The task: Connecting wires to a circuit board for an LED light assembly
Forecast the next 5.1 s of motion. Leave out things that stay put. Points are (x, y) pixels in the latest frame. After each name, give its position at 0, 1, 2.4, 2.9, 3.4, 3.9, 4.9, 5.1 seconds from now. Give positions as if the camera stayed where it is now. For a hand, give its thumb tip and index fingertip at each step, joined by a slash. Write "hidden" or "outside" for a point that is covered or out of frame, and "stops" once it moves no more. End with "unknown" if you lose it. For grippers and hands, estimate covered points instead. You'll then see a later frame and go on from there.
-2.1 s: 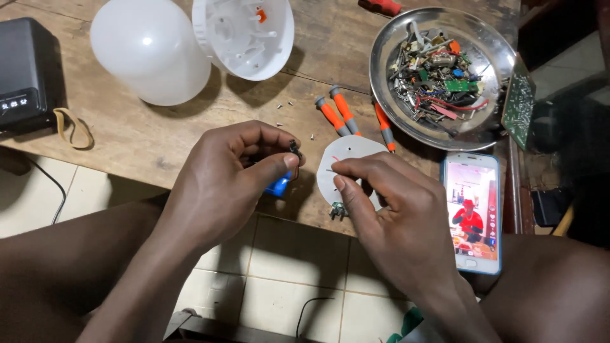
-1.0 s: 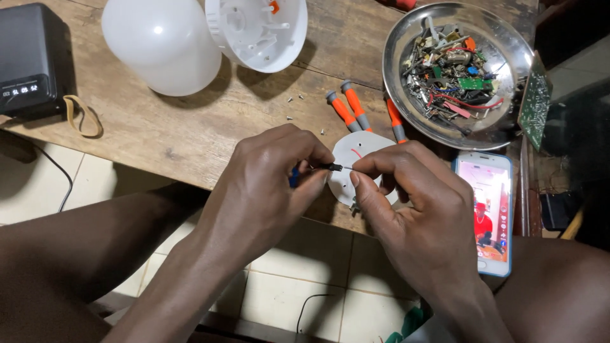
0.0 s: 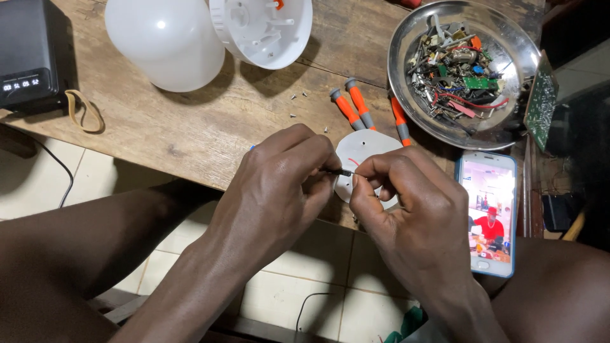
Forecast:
left hand: (315, 181)/(328, 172) (323, 174)/(325, 169) (328, 174)/(345, 163) (336, 181)/(344, 171) (329, 170)/(346, 172) (328, 179)/(337, 165) (331, 181)/(325, 176) (332, 177)/(323, 173)
right hand: (363, 176)/(364, 177) (359, 177)/(353, 174) (357, 184)/(359, 177) (359, 176)/(361, 180) (356, 183)/(355, 180) (384, 159)/(391, 144) (357, 182)/(348, 173) (352, 186)/(347, 176)

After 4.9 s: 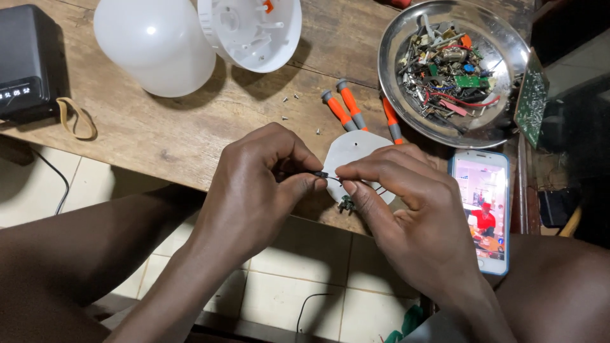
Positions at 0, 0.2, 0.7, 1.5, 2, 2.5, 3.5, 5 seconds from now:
blue battery with black connector: (320, 174) (317, 173) (318, 176) (317, 181) (292, 183) (290, 185) (248, 154) (310, 170)
small green circuit board with wires: (347, 203) (341, 205) (339, 205) (337, 210) (333, 210) (335, 211) (338, 212) hidden
left hand: (322, 181)/(315, 177) (322, 178)/(313, 174) (324, 181)/(317, 175) (319, 185)/(312, 180) (303, 191)/(314, 188) (305, 186)/(314, 187) (315, 178)/(314, 191) (310, 175)/(308, 174)
right hand: (347, 182)/(337, 173) (341, 187)/(336, 177) (341, 181)/(332, 173) (339, 188)/(340, 174) (340, 192)/(338, 180) (337, 192)/(338, 181) (336, 183)/(350, 172) (320, 192)/(331, 176)

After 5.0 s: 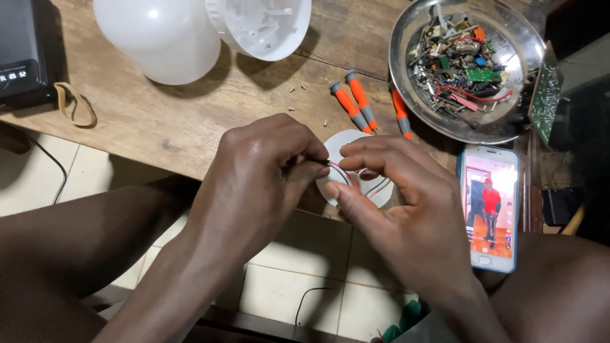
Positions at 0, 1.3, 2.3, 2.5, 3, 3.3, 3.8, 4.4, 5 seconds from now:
blue battery with black connector: (320, 162) (311, 143) (307, 142) (306, 145) (306, 145) (308, 144) (312, 143) (295, 181) (319, 137)
small green circuit board with wires: hidden (350, 196) (378, 174) stops
left hand: (320, 167)/(319, 166) (316, 153)/(320, 137) (317, 150)/(322, 134) (315, 152)/(323, 138) (313, 152)/(321, 139) (313, 152)/(321, 136) (309, 156)/(321, 133) (323, 170)/(330, 165) (323, 173)/(320, 177)
right hand: (331, 185)/(343, 169) (385, 163)/(380, 139) (382, 173)/(378, 183) (381, 175)/(380, 191) stops

